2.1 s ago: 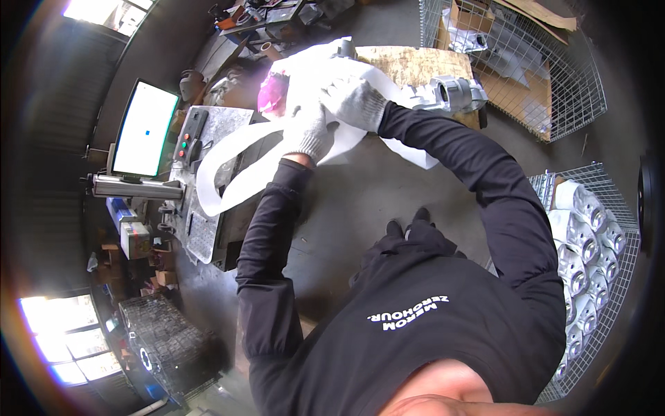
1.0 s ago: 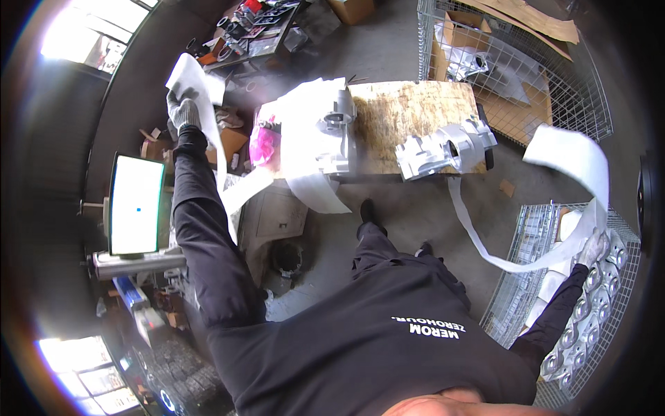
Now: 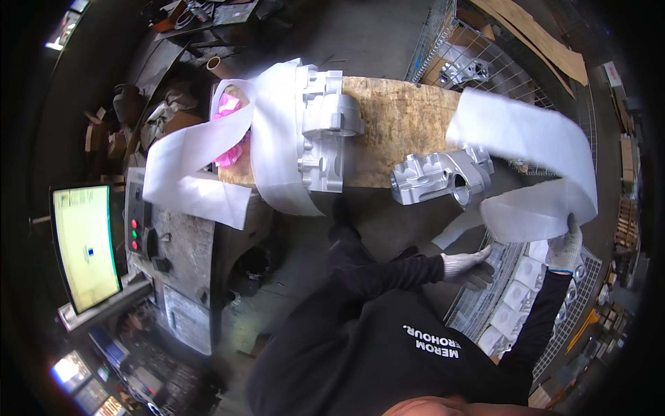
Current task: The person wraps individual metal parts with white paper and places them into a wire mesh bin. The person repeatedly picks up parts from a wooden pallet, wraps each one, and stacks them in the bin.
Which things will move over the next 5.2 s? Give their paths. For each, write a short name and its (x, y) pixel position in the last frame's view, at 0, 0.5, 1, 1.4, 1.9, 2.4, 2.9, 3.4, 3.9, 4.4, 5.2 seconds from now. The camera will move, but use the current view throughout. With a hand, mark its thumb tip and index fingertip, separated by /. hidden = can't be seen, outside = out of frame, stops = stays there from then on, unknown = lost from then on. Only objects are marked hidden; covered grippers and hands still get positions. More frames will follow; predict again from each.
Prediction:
long white wrapping strip: (556, 161) (512, 238) (484, 249) (463, 235) (383, 160) (448, 150) (440, 155) (435, 158) (455, 151) (460, 140) (441, 151)
left hand: (489, 245)/(492, 271) (454, 205)/(461, 197) (335, 227)/(331, 218) (366, 180)/(361, 173) (373, 129)/(374, 128) (342, 121)/(338, 116) (343, 123)/(340, 122) (386, 114)/(383, 110) (445, 154)/(452, 151) (451, 152)/(454, 148) (454, 184)/(456, 191)
right hand: (572, 216)/(567, 204) (549, 276)/(549, 272) (568, 251)/(565, 250) (523, 164)/(523, 165) (444, 126)/(442, 126) (395, 154)/(384, 151) (393, 181)/(386, 183) (384, 192)/(383, 188) (441, 177)/(432, 177) (469, 138)/(466, 136) (468, 146)/(471, 149)

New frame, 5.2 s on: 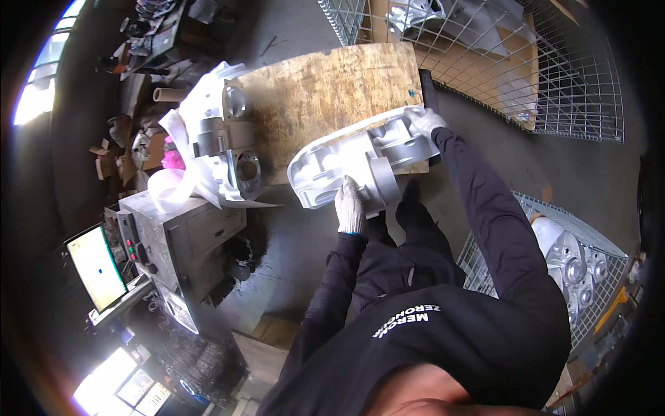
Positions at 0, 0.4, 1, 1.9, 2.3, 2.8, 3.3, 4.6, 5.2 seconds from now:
cast metal housing: (359, 161) (375, 214) (432, 320) (470, 383) (475, 365) (478, 355) (478, 355) (473, 363) (473, 363)
long white wrapping strip: (348, 132) (368, 188) (450, 305) (483, 369) (483, 351) (477, 345) (473, 347) (458, 365) (458, 365)
left hand: (348, 181)/(359, 188) (360, 242)/(356, 238) (424, 358)/(429, 350) (455, 402)/(456, 403) (473, 388)/(470, 388) (474, 380)/(476, 377) (475, 379)/(481, 376) (401, 342)/(399, 339) (367, 331)/(364, 328)
right hand: (407, 112)/(422, 112) (428, 194)/(439, 198) (456, 329)/(452, 332) (494, 391)/(494, 394) (501, 362)/(503, 366) (508, 350)/(510, 349) (509, 354)/(511, 353) (429, 330)/(435, 327) (433, 307)/(436, 309)

